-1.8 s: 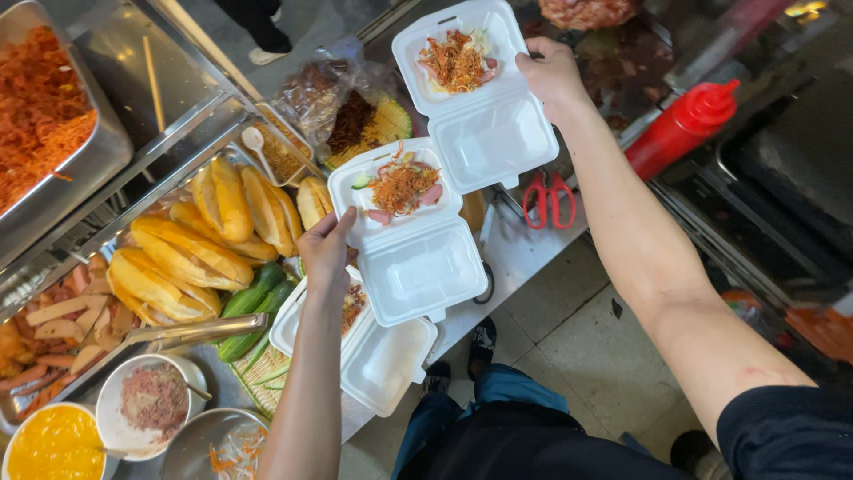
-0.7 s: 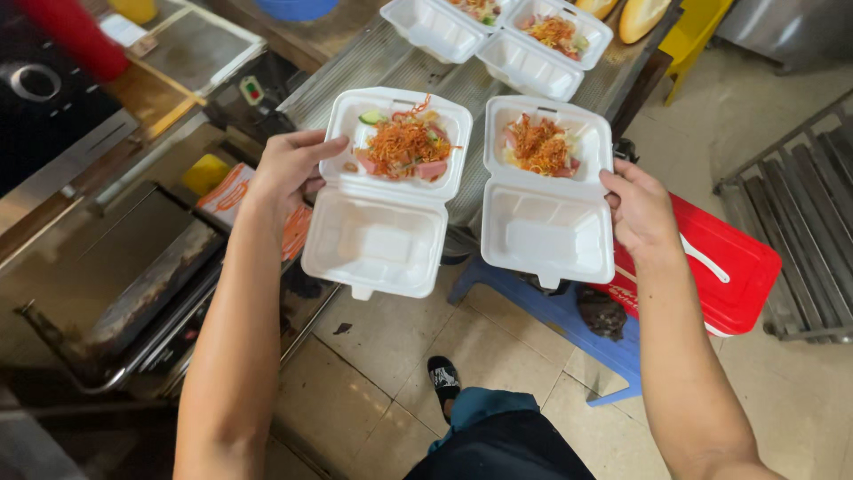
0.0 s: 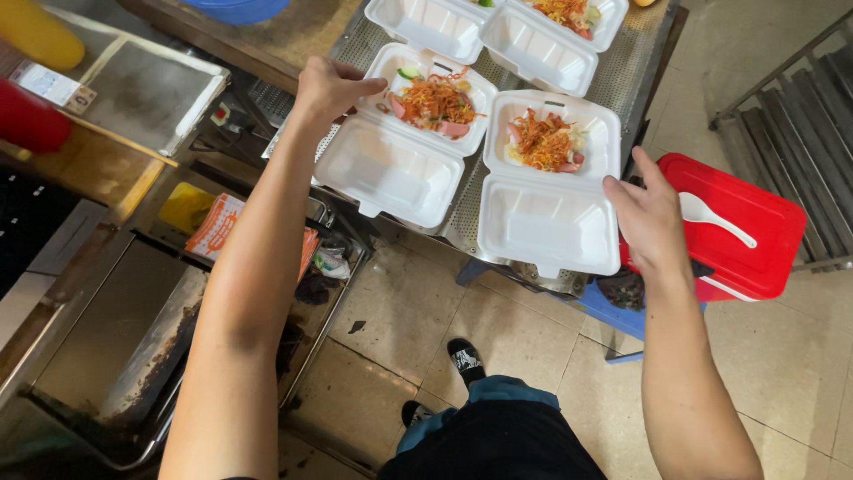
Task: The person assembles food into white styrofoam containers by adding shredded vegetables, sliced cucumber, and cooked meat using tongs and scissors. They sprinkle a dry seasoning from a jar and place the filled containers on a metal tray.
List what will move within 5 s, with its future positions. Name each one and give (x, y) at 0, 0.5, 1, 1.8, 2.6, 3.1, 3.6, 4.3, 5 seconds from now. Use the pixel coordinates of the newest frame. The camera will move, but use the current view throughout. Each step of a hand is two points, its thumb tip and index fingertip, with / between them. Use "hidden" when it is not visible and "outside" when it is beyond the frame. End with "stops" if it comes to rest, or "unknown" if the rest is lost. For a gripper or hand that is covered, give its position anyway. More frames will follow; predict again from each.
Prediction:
white foam food container with cucumber: (407, 133) (379, 144) hidden hidden hidden hidden hidden hidden hidden
white foam food container: (550, 180) (519, 195) hidden hidden hidden hidden hidden hidden hidden
metal tongs: outside outside outside outside outside outside outside outside (250, 366)
sandwich press lid: (120, 347) (120, 347) (120, 347) (120, 347) (120, 347) (120, 347) (120, 347) (120, 347) (137, 335)
left hand: (382, 84)/(367, 77) (270, 98)/(257, 107) outside outside outside outside outside outside (188, 407)/(144, 402)
right hand: (606, 181)/(630, 151) (364, 171)/(356, 145) outside outside outside outside outside outside (293, 348)/(298, 355)

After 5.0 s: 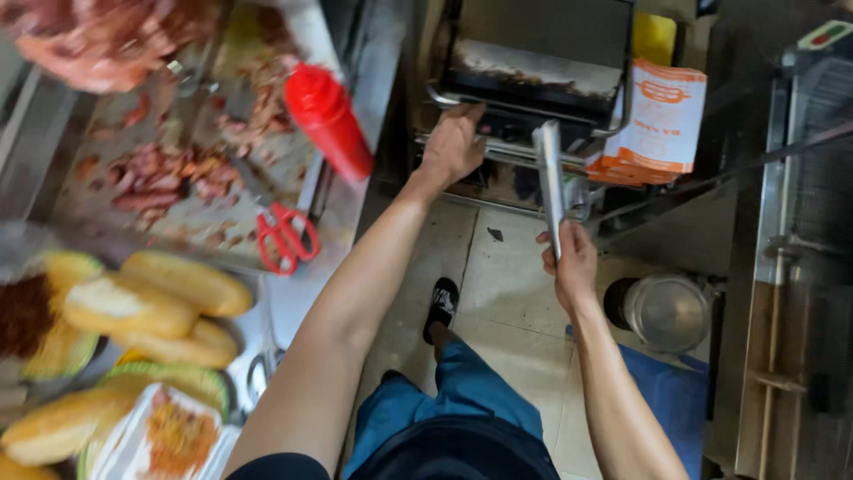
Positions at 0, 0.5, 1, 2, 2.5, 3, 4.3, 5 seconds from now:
metal tongs: (550, 187) (524, 121) (504, 104) (234, 312) outside outside outside outside
sandwich press lid: (536, 56) (525, 53) stops
flat toasted ridged bread: hidden (478, 69) (482, 86) (204, 216) (2, 410) (62, 409) (81, 452) outside
red-handled scissors: (276, 223) hidden hidden hidden (275, 190) (283, 178) (283, 279) (284, 358)
left hand: (487, 134)/(487, 92) (485, 30)/(475, 26) unknown
right hand: (565, 220)/(550, 224) (516, 156)/(507, 155) (496, 154)/(497, 143) (355, 291)/(356, 264) (290, 232)/(284, 184) (295, 218)/(293, 205) (292, 315)/(281, 305) (294, 387)/(284, 381)

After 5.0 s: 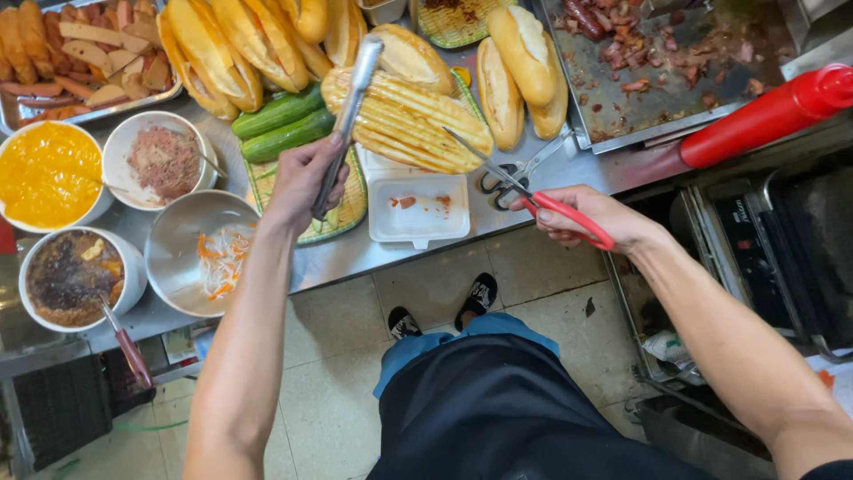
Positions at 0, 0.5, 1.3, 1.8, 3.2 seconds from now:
metal tongs: (348, 120) (345, 130) (345, 217) (340, 227) (354, 224)
flat toasted ridged bread: (407, 121) (396, 143) (383, 190) (367, 199) (370, 199)
red-handled scissors: (533, 197) (476, 206) (457, 249) (455, 276) (433, 268)
left hand: (339, 139)/(349, 161) (332, 142)/(345, 155) (342, 222)/(358, 239) (339, 234)/(357, 239) (350, 229)/(367, 236)
right hand: (538, 218)/(516, 207) (479, 224)/(463, 221) (456, 260)/(439, 267) (452, 281)/(438, 288) (434, 271)/(421, 283)

